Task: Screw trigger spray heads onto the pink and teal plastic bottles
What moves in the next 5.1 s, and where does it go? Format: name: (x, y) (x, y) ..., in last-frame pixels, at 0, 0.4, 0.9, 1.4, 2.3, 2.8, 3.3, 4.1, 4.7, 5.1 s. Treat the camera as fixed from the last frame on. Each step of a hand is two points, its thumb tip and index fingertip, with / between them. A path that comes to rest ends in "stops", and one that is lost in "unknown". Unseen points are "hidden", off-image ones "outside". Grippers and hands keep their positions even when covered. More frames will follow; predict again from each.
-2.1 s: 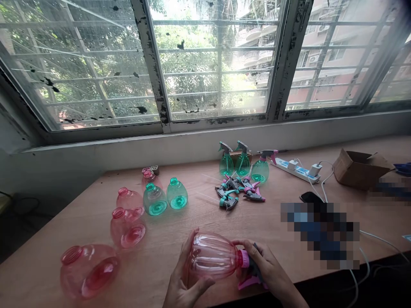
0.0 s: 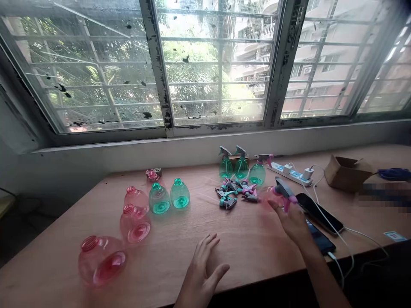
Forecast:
pink bottle with spray head: (277, 204) (269, 188) (265, 185) stops
pink plastic bottle: (103, 259) (103, 259) (103, 259) (103, 259) (197, 230) (192, 238) (210, 234) (214, 235) stops
pink and grey trigger spray head: (250, 197) (250, 197) (250, 197) (250, 197) (260, 228) (261, 241) (255, 241) (249, 246) stops
left hand: (224, 262)/(221, 238) (221, 260)/(220, 240) (222, 261)/(220, 239) (125, 253)/(88, 256) (193, 247)/(180, 231) (180, 243)/(174, 233) (194, 235)/(191, 225) (215, 249)/(196, 222) (216, 251)/(197, 223) (211, 246)/(200, 223)
right hand: (269, 198)/(276, 192) (266, 183)/(276, 179) (258, 188)/(284, 183) (247, 208)/(249, 196) (253, 224)/(256, 212) (260, 224)/(255, 225) (244, 243)/(245, 224) (236, 244)/(237, 239) (237, 245)/(238, 242) (236, 245)/(237, 242)

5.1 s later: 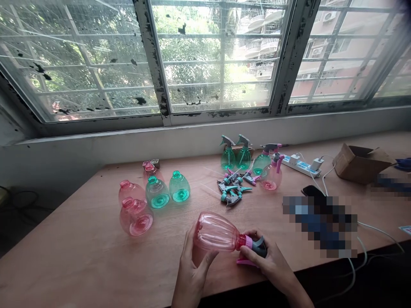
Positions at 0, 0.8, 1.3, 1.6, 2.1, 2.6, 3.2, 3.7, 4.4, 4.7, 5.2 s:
left hand: (214, 246)/(200, 220) (218, 251)/(198, 221) (215, 249)/(199, 222) (217, 252)/(197, 222) (218, 256)/(198, 222) (218, 257)/(198, 222) (220, 259)/(198, 221) (217, 255)/(198, 221) (215, 253)/(199, 222) (220, 258)/(199, 221) (217, 254)/(199, 222)

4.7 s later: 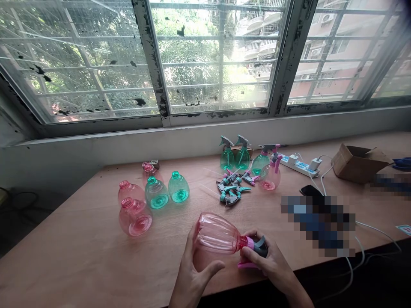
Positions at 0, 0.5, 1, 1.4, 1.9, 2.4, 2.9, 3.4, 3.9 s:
left hand: (219, 257)/(198, 221) (215, 254)/(198, 222) (213, 251)/(198, 223) (213, 251)/(198, 224) (210, 248)/(197, 226) (209, 250)/(197, 227) (211, 250)/(190, 221) (210, 249)/(197, 225) (208, 246)/(197, 226)

